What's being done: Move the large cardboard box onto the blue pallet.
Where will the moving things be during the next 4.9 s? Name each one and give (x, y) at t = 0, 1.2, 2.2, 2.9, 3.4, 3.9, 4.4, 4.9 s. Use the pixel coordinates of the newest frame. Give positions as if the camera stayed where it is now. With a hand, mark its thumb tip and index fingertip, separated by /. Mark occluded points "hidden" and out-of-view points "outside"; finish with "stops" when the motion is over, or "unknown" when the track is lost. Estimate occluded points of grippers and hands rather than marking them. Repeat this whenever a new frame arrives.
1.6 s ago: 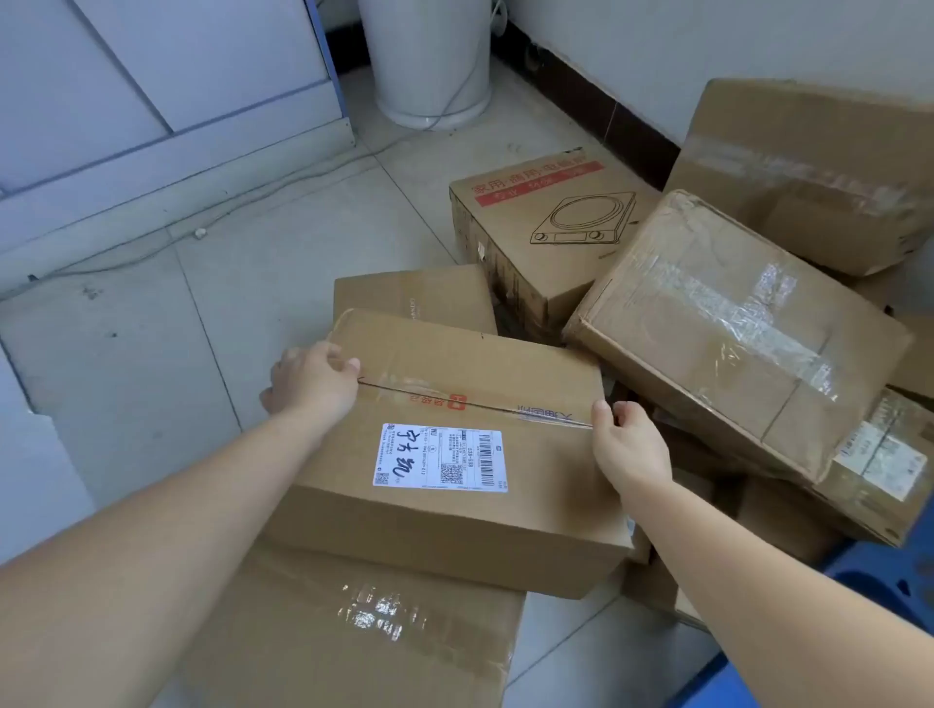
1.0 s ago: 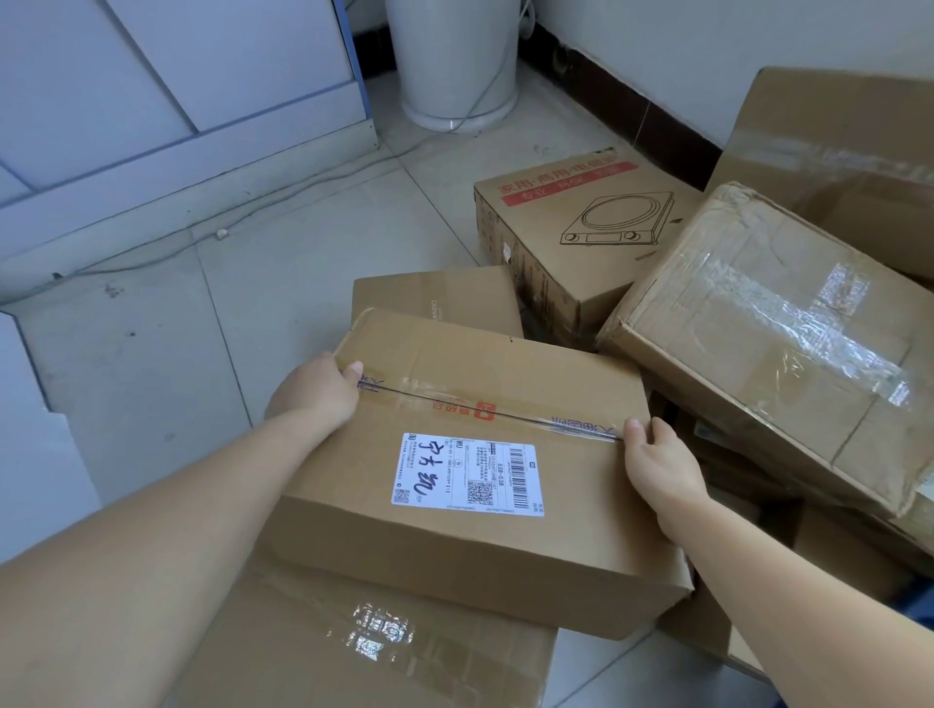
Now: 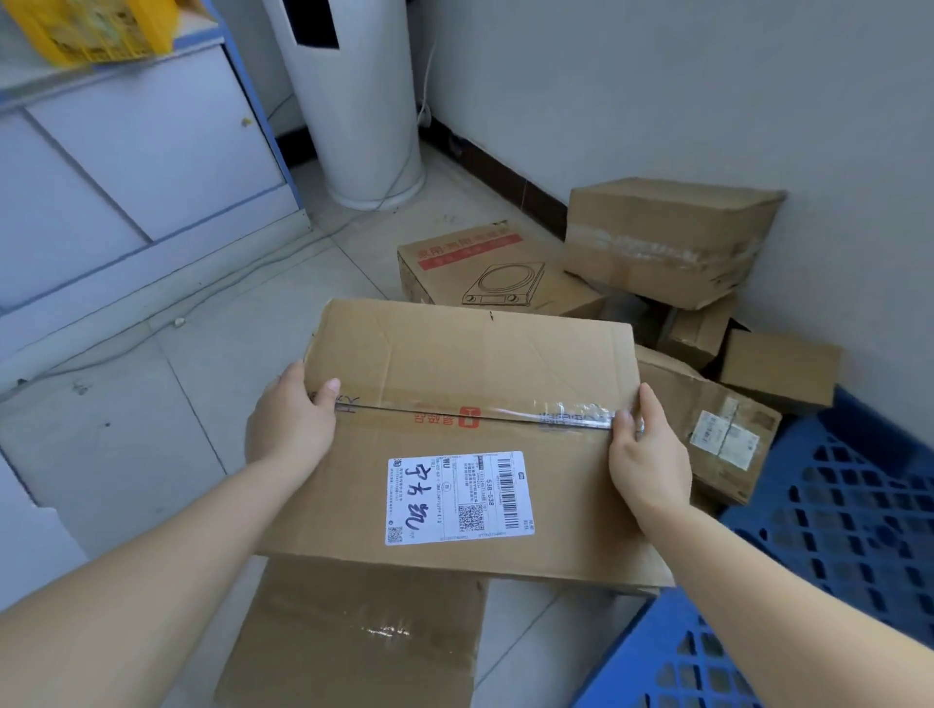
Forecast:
cardboard box with white shipping label: (467, 438) outside outside (893, 696) outside stops
left hand: (328, 374)/(305, 369) (897, 449)/(850, 430) (857, 578)/(821, 543) (793, 565)/(777, 540) (806, 551)/(770, 512) (710, 483)/(664, 457) (425, 504)/(403, 487) (294, 527)/(282, 517)
right hand: (625, 405)/(648, 376) outside outside outside outside outside (679, 528)/(693, 485) (525, 512)/(544, 472)

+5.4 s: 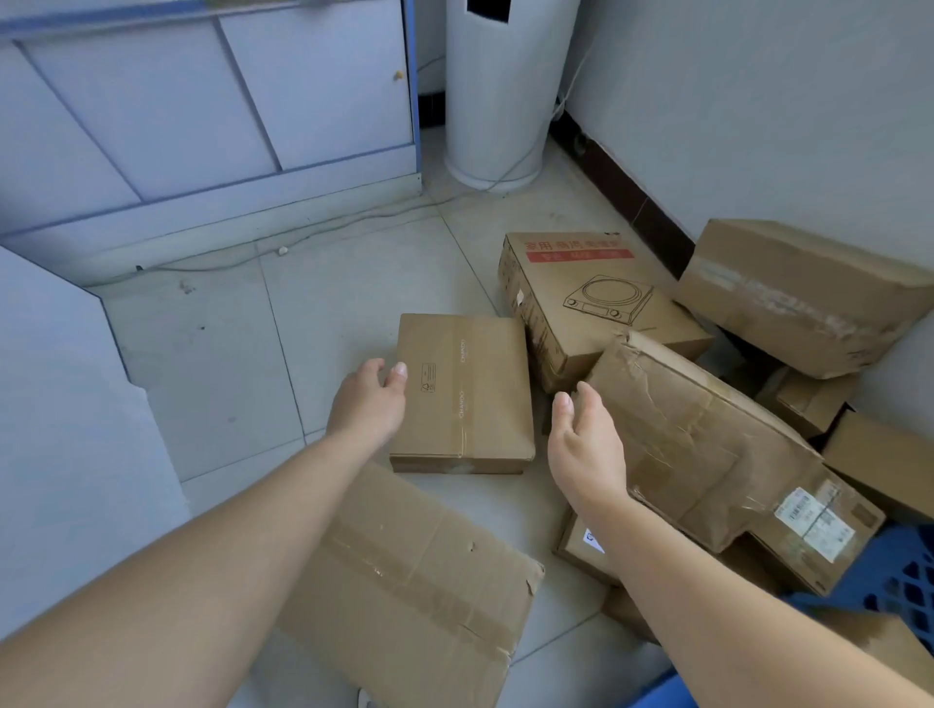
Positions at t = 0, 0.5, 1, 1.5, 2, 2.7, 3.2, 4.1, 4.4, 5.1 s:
cardboard box with CHANDO tape: (463, 391) (463, 391) (463, 391) (463, 391) (463, 395) (456, 353) (484, 298) (573, 546) (601, 681) outside
left hand: (395, 360)/(380, 358) (385, 334)/(376, 338) (400, 356)/(391, 360) (406, 385)/(393, 385) (402, 388)/(391, 395) (382, 336)/(358, 327) (382, 270)/(351, 254) (426, 614)/(366, 574) outside outside
right hand: (566, 390)/(583, 375) (528, 338)/(545, 332) (521, 358)/(533, 356) (521, 390)/(533, 387) (518, 390)/(534, 388) (528, 323)/(548, 313) (593, 266)/(622, 251) (802, 581)/(826, 517) outside/(892, 703) outside

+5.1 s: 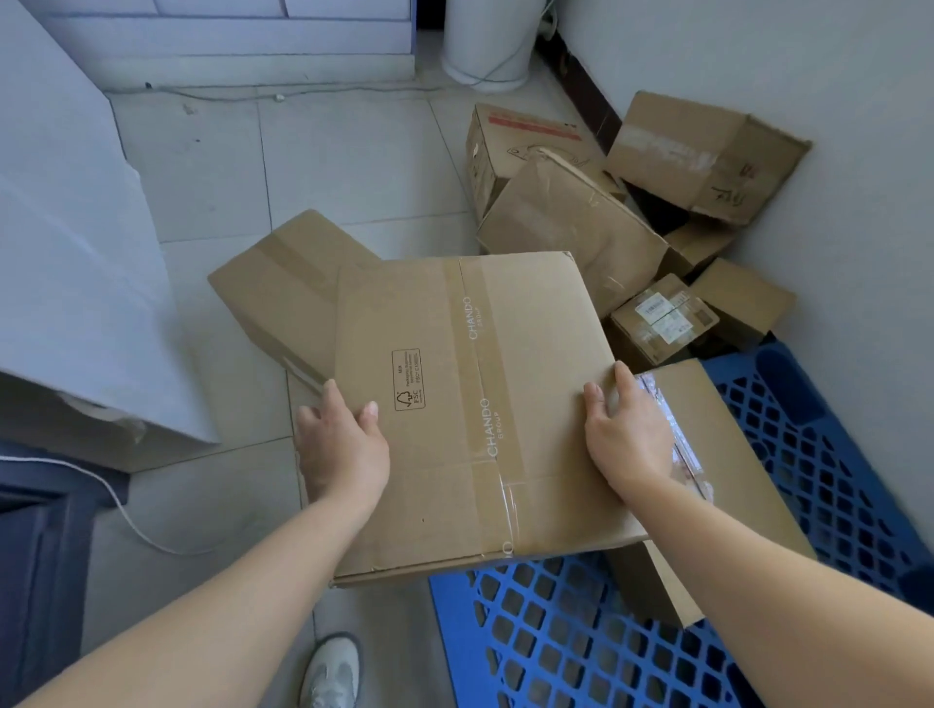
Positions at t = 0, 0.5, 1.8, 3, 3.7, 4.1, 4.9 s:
cardboard box with CHANDO tape: (479, 412) (504, 502) (518, 533) (523, 500) stops
tall plain cardboard box with punctured top: (292, 292) (292, 292) (292, 292) (292, 292) (292, 292) (292, 292) (336, 320)
left hand: (362, 400)/(325, 379) (409, 505)/(374, 485) (451, 569)/(415, 534) (378, 291)/(352, 289) (308, 232)/(296, 234) (289, 235)/(278, 236) (272, 239)/(253, 242)
right hand: (595, 380)/(620, 357) (606, 482)/(628, 457) (588, 526)/(609, 507) (474, 309)/(490, 296) (391, 263)/(411, 267) (388, 285)/(411, 285) (395, 319)/(421, 319)

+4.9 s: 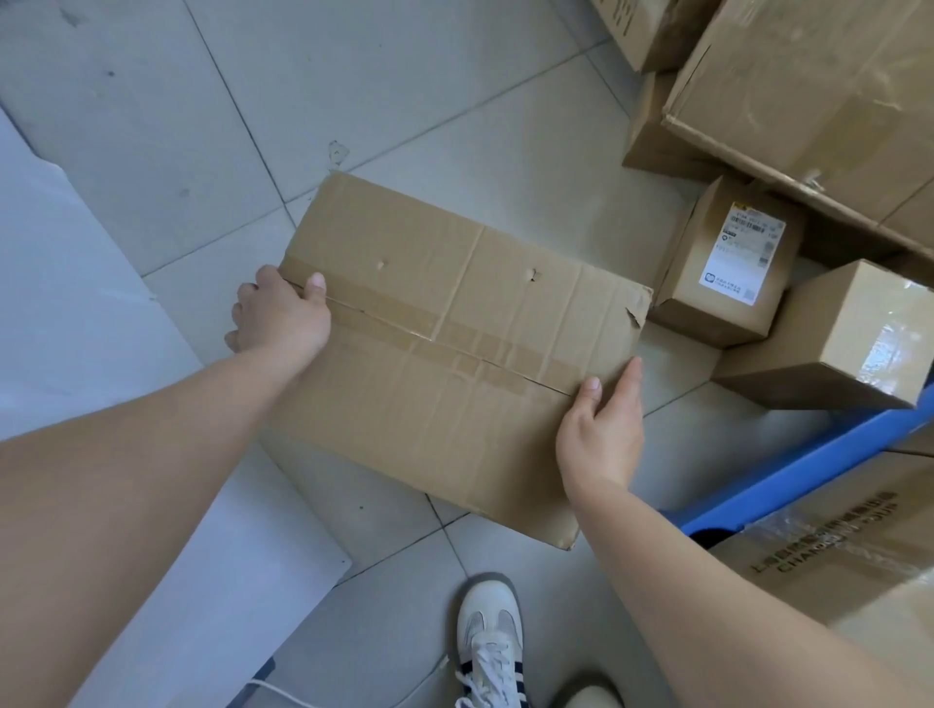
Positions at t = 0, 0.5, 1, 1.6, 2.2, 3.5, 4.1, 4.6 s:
tall plain cardboard box with punctured top: (452, 355) (561, 197) outside hidden hidden hidden outside outside
left hand: (309, 269)/(277, 279) (264, 46)/(240, 91) unknown
right hand: (602, 376)/(643, 353) (903, 192)/outside unknown

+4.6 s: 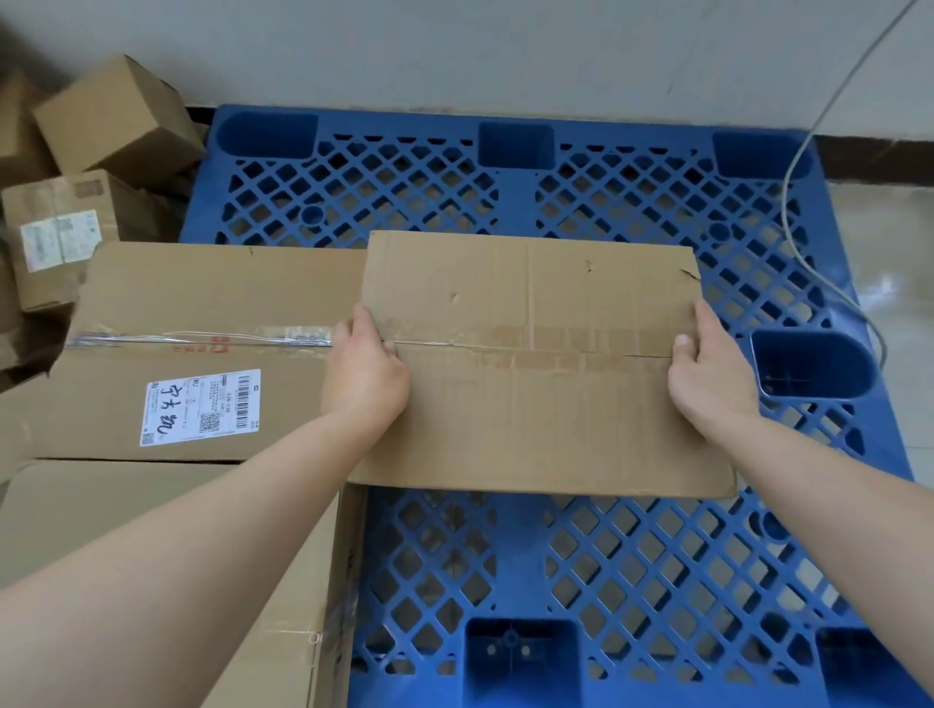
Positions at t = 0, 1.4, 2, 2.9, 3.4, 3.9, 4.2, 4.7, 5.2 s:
tall plain cardboard box with punctured top: (536, 362) (539, 327) stops
left hand: (382, 339)/(365, 321) outside outside outside outside outside outside outside outside
right hand: (686, 330)/(702, 292) outside outside outside outside outside outside outside outside

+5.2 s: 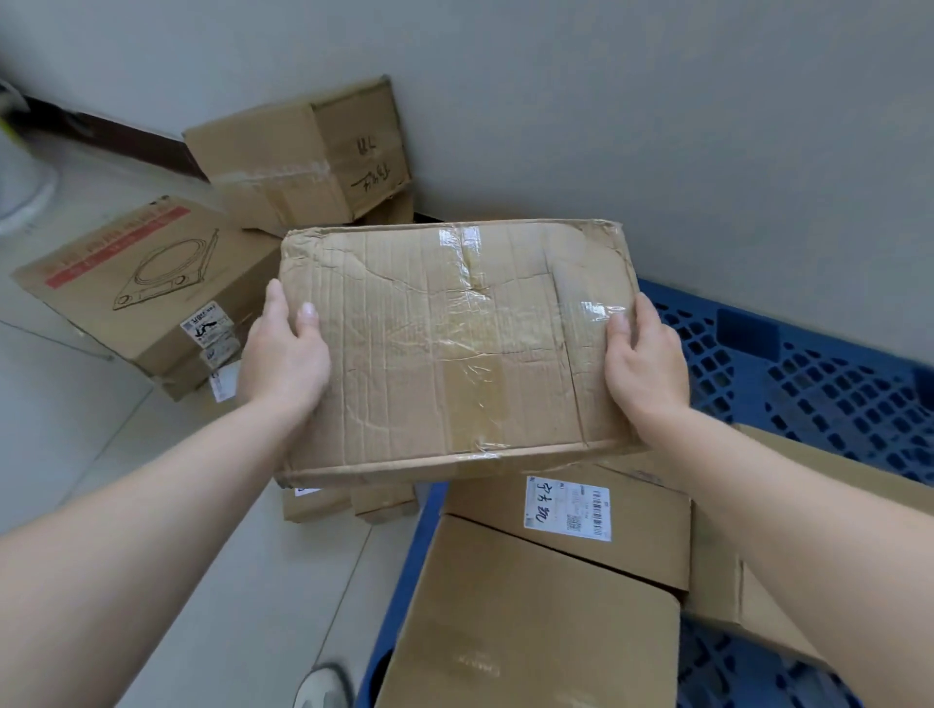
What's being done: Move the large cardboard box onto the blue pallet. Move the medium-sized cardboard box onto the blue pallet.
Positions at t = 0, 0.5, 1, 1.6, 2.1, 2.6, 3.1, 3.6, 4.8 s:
worn, wrinkled cardboard box: (464, 347) (650, 462) (811, 599) outside outside outside (700, 695) (690, 661) (690, 661)
left hand: (298, 299)/(265, 272) (528, 410)/(482, 356) (825, 631)/(747, 541) outside outside outside/(696, 705) outside/(684, 703) outside (318, 480)/(272, 451)
right hand: (621, 309)/(642, 285) outside outside outside outside outside outside outside (600, 465)/(606, 427)

